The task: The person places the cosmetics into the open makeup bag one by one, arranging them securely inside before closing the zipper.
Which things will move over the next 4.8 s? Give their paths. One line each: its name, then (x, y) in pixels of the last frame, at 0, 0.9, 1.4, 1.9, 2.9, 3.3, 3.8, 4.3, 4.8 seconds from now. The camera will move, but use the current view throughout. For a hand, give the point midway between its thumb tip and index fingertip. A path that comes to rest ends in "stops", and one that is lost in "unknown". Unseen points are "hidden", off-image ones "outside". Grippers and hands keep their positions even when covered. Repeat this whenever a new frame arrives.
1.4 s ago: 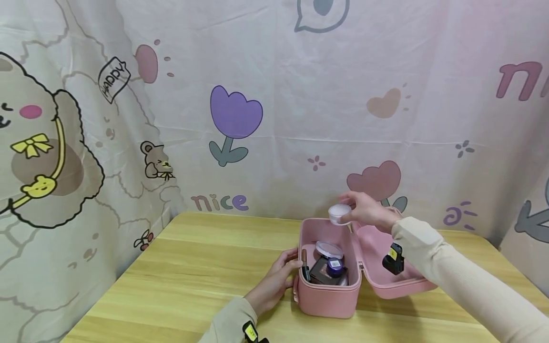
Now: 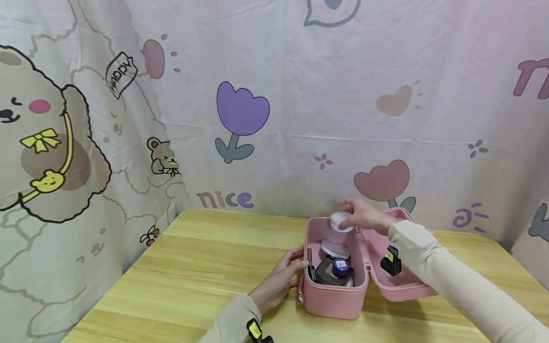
small round white jar: (341, 222) (338, 241) stops
right hand: (333, 219) (332, 222) (329, 222) (329, 199) (396, 199) (419, 224) unknown

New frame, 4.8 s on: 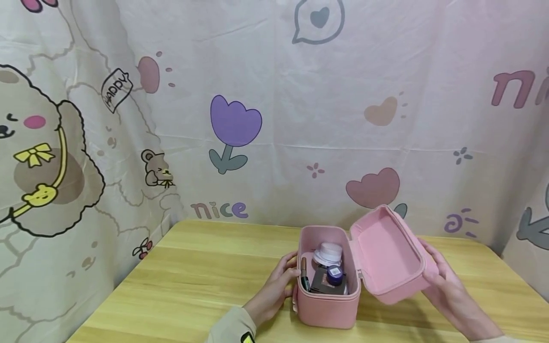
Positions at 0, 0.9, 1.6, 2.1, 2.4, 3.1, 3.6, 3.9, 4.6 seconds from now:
pink makeup case with silver handle: (329, 277) (329, 276) (329, 271) (327, 268) (332, 260) (334, 255) stops
left hand: (294, 263) (294, 262) (294, 263) (290, 251) (295, 245) (304, 243) (304, 244) (305, 245) (305, 249)
right hand: (419, 256) (365, 259) (344, 279) (335, 277) (323, 269) (332, 284) (341, 284) (340, 285) (328, 295)

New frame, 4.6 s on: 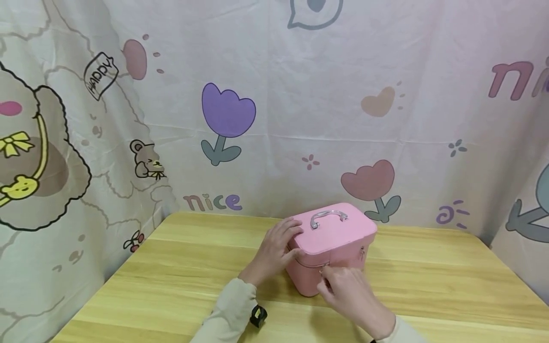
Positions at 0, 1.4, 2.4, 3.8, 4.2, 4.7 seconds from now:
pink makeup case with silver handle: (329, 248) (323, 247) (311, 253) stops
left hand: (299, 243) (317, 257) (300, 257) (313, 258) (320, 256) (323, 255)
right hand: (323, 288) (320, 297) (346, 298) (310, 302) (313, 305) (333, 299)

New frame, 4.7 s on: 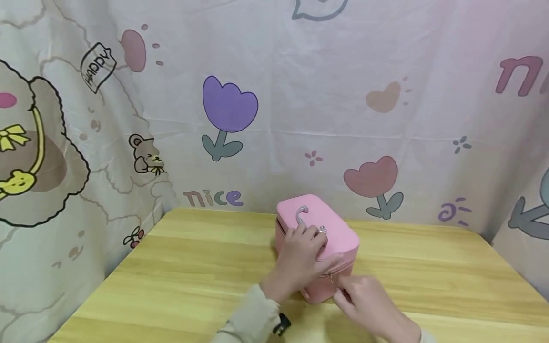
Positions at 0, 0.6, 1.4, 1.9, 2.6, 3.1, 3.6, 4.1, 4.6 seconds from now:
left hand: (326, 253) (297, 238) (301, 237) (307, 239) (302, 229) (274, 233) (278, 232) (279, 234) (281, 236)
right hand: (337, 297) (356, 291) (356, 292) (351, 290) (357, 284) (368, 280) stops

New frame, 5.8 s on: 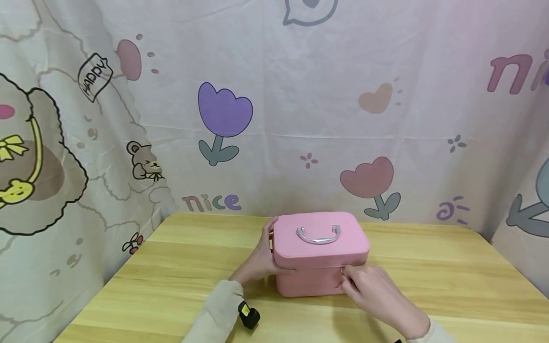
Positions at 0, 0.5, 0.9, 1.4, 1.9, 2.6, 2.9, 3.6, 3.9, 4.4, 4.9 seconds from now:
pink makeup case with silver handle: (320, 254) (321, 257) (322, 257) (322, 257) (322, 257) (322, 257) (322, 256) (312, 256) (310, 255) stops
left hand: (281, 244) (283, 249) (285, 254) (286, 255) (288, 257) (288, 257) (289, 260) (280, 255) (283, 256) (287, 262) (292, 268)
right hand: (344, 286) (333, 290) (324, 293) (314, 298) (304, 301) (300, 305) (305, 302) (322, 301) (330, 301) (331, 306) (322, 307)

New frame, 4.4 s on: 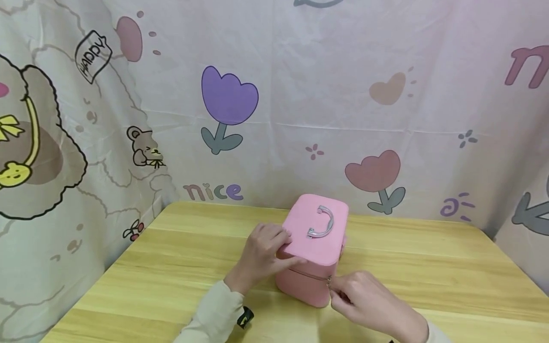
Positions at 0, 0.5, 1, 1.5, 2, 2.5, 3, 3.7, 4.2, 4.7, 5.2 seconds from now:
left hand: (292, 256) (297, 262) (291, 254) (285, 247) (282, 246) (287, 250) (289, 252) (298, 255) (312, 254) (315, 252) (316, 251)
right hand: (336, 301) (327, 302) (321, 307) (346, 298) (354, 288) (360, 282) (360, 288) (360, 293) (354, 292) (330, 291) (318, 286)

